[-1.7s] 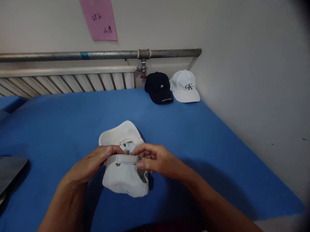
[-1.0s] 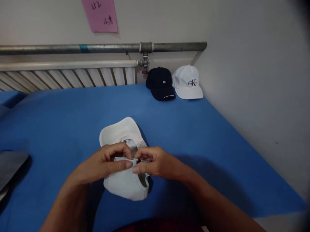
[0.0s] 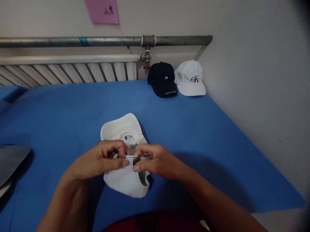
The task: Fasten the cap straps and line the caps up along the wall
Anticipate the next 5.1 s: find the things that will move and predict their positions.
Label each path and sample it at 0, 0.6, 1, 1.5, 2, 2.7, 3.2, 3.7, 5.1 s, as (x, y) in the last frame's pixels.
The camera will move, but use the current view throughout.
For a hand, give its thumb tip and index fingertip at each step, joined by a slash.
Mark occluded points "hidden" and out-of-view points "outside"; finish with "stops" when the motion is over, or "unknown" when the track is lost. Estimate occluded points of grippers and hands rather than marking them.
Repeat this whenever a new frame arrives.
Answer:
white cap with navy polo logo: (125, 156) (125, 156) (128, 151) (129, 151) (129, 153) (130, 150) (130, 150) (128, 150) (132, 153)
left hand: (129, 161)/(121, 162) (128, 159)/(122, 159) (124, 156)/(128, 154) (129, 158)/(127, 155) (133, 166)/(136, 160) (131, 151)/(135, 138) (136, 153)/(137, 138) (136, 152)/(137, 140) (138, 155)/(137, 145)
right hand: (133, 169)/(138, 163) (133, 163)/(138, 161) (142, 150)/(140, 144) (132, 156)/(132, 150) (135, 159)/(134, 161) (141, 150)/(142, 153) (147, 151)/(143, 158) (140, 150)/(138, 157) (142, 157)/(140, 153)

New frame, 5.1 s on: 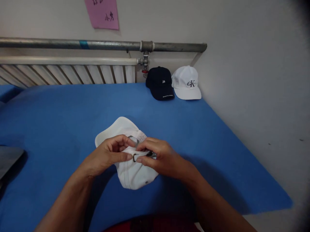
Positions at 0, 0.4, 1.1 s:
left hand: (134, 156)/(134, 147) (139, 158)/(138, 153) (137, 162)/(132, 165)
right hand: (138, 159)/(136, 154) (140, 155)/(140, 155) (145, 157)/(147, 158)

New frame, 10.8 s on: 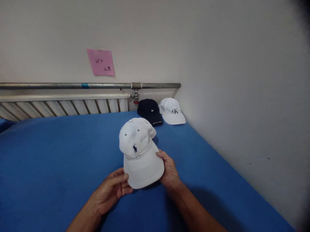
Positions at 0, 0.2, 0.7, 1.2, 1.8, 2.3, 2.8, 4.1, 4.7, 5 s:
white cap with navy polo logo: (140, 152) (144, 154) (129, 172) (130, 177) (131, 178) (130, 181) (119, 196) (125, 191) (125, 192) (129, 187)
left hand: (131, 173)/(133, 170) (130, 169)/(132, 162) (121, 160)/(125, 167) (123, 161)/(130, 167) (125, 163)/(126, 168) (114, 157)/(113, 150) (106, 167)/(106, 161) (108, 160)/(104, 158) (113, 162)/(113, 159) (118, 172)/(117, 167)
right hand: (154, 151)/(154, 151) (160, 155)/(160, 154) (125, 204)/(120, 192) (144, 164)/(144, 154) (146, 166)/(142, 159) (150, 174)/(142, 170) (142, 187)/(134, 190) (145, 177)/(140, 179) (141, 173)/(137, 160) (143, 171)/(139, 161)

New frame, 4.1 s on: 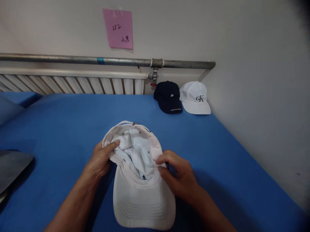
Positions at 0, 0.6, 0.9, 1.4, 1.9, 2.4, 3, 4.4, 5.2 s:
left hand: (124, 141)/(119, 138) (129, 143)/(128, 141) (133, 154)/(132, 149) (138, 156)/(136, 148) (136, 157)/(133, 149) (127, 141)/(124, 139) (125, 140)/(123, 139) (128, 145)/(125, 143) (120, 149)/(122, 141)
right hand: (163, 166)/(158, 167) (156, 160)/(153, 146) (160, 158)/(156, 147) (159, 158)/(155, 147) (158, 158)/(154, 148) (160, 158)/(155, 148) (159, 158)/(154, 150) (158, 158)/(153, 151) (157, 158)/(153, 152)

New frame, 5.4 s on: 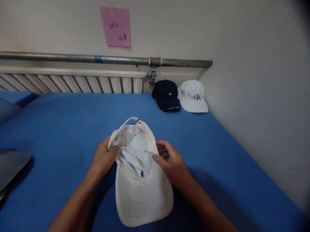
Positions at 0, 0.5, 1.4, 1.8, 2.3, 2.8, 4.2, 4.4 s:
white cap with navy polo logo: (141, 173) (145, 187) (146, 187) (146, 187) (146, 188) (149, 185) (131, 156) (137, 150)
left hand: (120, 147)/(123, 140) (131, 154)/(132, 150) (136, 149)/(133, 146) (135, 147)/(133, 144) (135, 147)/(132, 146) (140, 162)/(139, 155) (115, 135)/(112, 136) (113, 137)/(108, 131)
right hand: (155, 154)/(153, 145) (157, 150)/(155, 149) (158, 148)/(158, 150) (153, 155)/(155, 150) (158, 148)/(164, 153) (169, 146)/(169, 145) (149, 168)/(152, 166) (158, 153)/(160, 158)

